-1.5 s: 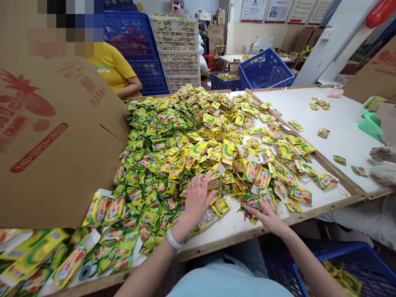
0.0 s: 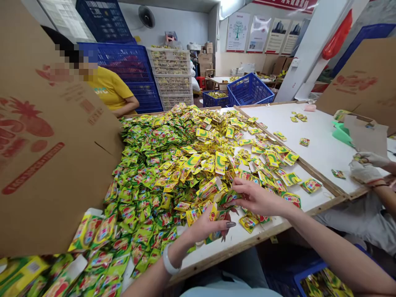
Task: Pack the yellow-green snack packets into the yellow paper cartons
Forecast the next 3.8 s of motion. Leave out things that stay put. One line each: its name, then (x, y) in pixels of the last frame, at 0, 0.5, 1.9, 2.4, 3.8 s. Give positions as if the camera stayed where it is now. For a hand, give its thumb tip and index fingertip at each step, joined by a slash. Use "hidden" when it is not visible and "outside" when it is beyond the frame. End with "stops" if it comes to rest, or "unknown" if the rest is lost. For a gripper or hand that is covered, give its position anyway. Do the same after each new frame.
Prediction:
yellow paper carton: (217, 221) (222, 226) (317, 151) stops
yellow paper carton: (207, 188) (207, 188) (207, 188) (207, 188) (205, 219)
bunch of yellow-green snack packets: (228, 199) (229, 211) hidden hidden hidden
bunch of yellow-green snack packets: hidden hidden (226, 200) (222, 210) (210, 203)
left hand: (233, 226)/(228, 225) (237, 235)/(228, 236) (219, 196)/(217, 204) (221, 211)/(216, 213) (219, 228)/(213, 220)
right hand: (231, 203)/(232, 206) (235, 209)/(234, 217) (230, 198)/(231, 203) (224, 208)/(220, 208) (213, 205)/(209, 203)

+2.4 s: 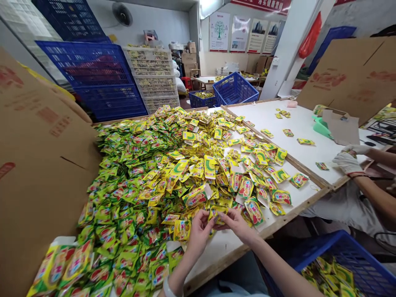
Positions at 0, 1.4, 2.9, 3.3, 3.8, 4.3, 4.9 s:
yellow paper carton: (198, 196) (199, 229) (280, 166) stops
bunch of yellow-green snack packets: (217, 215) (204, 211) hidden hidden hidden hidden hidden
bunch of yellow-green snack packets: hidden hidden (178, 270) (165, 269) (188, 248) (235, 236) (252, 222)
left hand: (216, 217)/(211, 219) (215, 238)/(209, 228) (181, 273)/(176, 253) (168, 273)/(166, 263) (180, 252)/(188, 242) (199, 199)/(205, 191) unknown
right hand: (219, 213)/(215, 212) (207, 214)/(202, 212) (266, 175)/(275, 172) (198, 219)/(205, 219) (195, 245)/(202, 245) (231, 245)/(230, 239) (249, 224)/(250, 221)

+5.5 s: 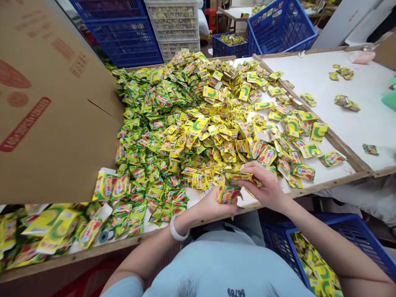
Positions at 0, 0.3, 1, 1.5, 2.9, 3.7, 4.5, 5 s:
yellow paper carton: (228, 194) (229, 200) (233, 216) outside outside outside outside hidden
yellow paper carton: hidden hidden hidden hidden hidden (249, 174) (243, 192) (366, 134)
bunch of yellow-green snack packets: (238, 176) (240, 191) hidden hidden hidden hidden hidden hidden
bunch of yellow-green snack packets: hidden hidden hidden hidden (253, 181) (299, 180) (249, 182) hidden
left hand: (242, 212)/(236, 200) (243, 218)/(239, 202) (241, 236)/(240, 215) (196, 164)/(196, 159) (245, 176)/(248, 171) (259, 183)/(255, 179) (253, 208)/(255, 176) (245, 181)/(250, 177)
right hand: (241, 181)/(240, 177) (241, 193)/(237, 197) (237, 217)/(237, 226) (279, 147)/(284, 147) (257, 183)/(253, 181) (295, 181)/(294, 177) (256, 190)/(250, 197) (339, 149)/(341, 149)

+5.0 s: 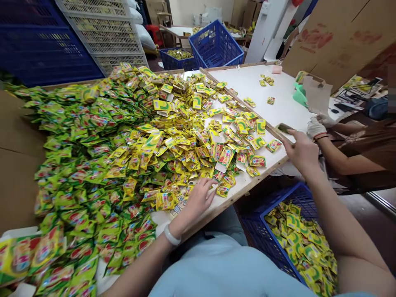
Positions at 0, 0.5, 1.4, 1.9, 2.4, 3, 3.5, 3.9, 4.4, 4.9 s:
yellow paper carton: (286, 130) (289, 121) (289, 121) (289, 121) hidden hidden hidden hidden hidden hidden
yellow paper carton: (217, 151) (217, 151) (217, 151) (218, 155) (206, 186) (212, 206) (286, 120) stops
bunch of yellow-green snack packets: hidden (236, 175) (245, 186) (248, 186) (216, 172) hidden hidden hidden hidden hidden
bunch of yellow-green snack packets: hidden hidden hidden hidden hidden hidden hidden (194, 184) (177, 201) (176, 201)
left hand: (215, 191)/(218, 185) (215, 176)/(213, 175) (227, 164)/(239, 168) (213, 159)/(222, 151) (222, 198)/(216, 195) (220, 223)/(221, 197) (205, 178)/(207, 174) (199, 185)/(196, 180) (168, 202)/(175, 192) (161, 202)/(162, 192)
right hand: (273, 144)/(275, 143) (233, 177)/(236, 177) (242, 186)/(241, 186) (246, 185)/(245, 186) (218, 177)/(217, 172) (219, 208)/(215, 216) (254, 159)/(254, 155) (225, 175)/(230, 176) (217, 182)/(225, 178) (185, 199)/(194, 191)

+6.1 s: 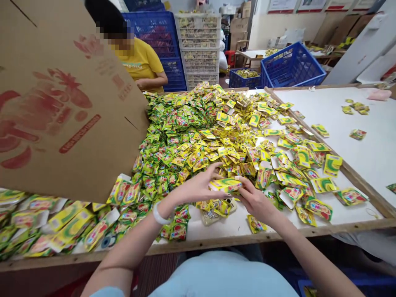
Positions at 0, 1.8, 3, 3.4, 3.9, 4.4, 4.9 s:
yellow paper carton: (225, 186) (325, 173) (335, 172) stops
yellow paper carton: (264, 177) (264, 177) (264, 177) (264, 177) (235, 178) (229, 205) (234, 212)
bunch of yellow-green snack packets: hidden hidden (225, 188) (264, 196) (253, 199) (249, 188) (240, 208)
left hand: (224, 195)/(223, 163) (206, 208)/(207, 198) (220, 188)/(222, 198) (248, 163)/(258, 158) (237, 190)/(230, 166) (244, 219)/(242, 214) (244, 230)/(238, 222)
right hand: (238, 196)/(230, 194) (315, 178)/(321, 175) (224, 193)/(230, 183) (258, 197)/(256, 198) (254, 200)/(248, 196) (246, 193)/(242, 188) (247, 207)/(243, 212)

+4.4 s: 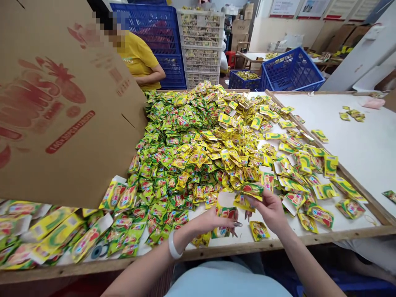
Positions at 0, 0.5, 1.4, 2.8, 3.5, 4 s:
yellow paper carton: (226, 212) (231, 219) (388, 182) (388, 182) (388, 182) hidden
bunch of yellow-green snack packets: (249, 196) (238, 216) hidden hidden hidden hidden
bunch of yellow-green snack packets: hidden hidden hidden (214, 194) (260, 210) (263, 195)
left hand: (241, 229)/(239, 223) (240, 240)/(234, 230) (222, 205)/(224, 195) (211, 190)/(212, 195) (274, 173)/(262, 169) unknown
right hand: (245, 201)/(242, 195) (245, 215)/(241, 220) unknown

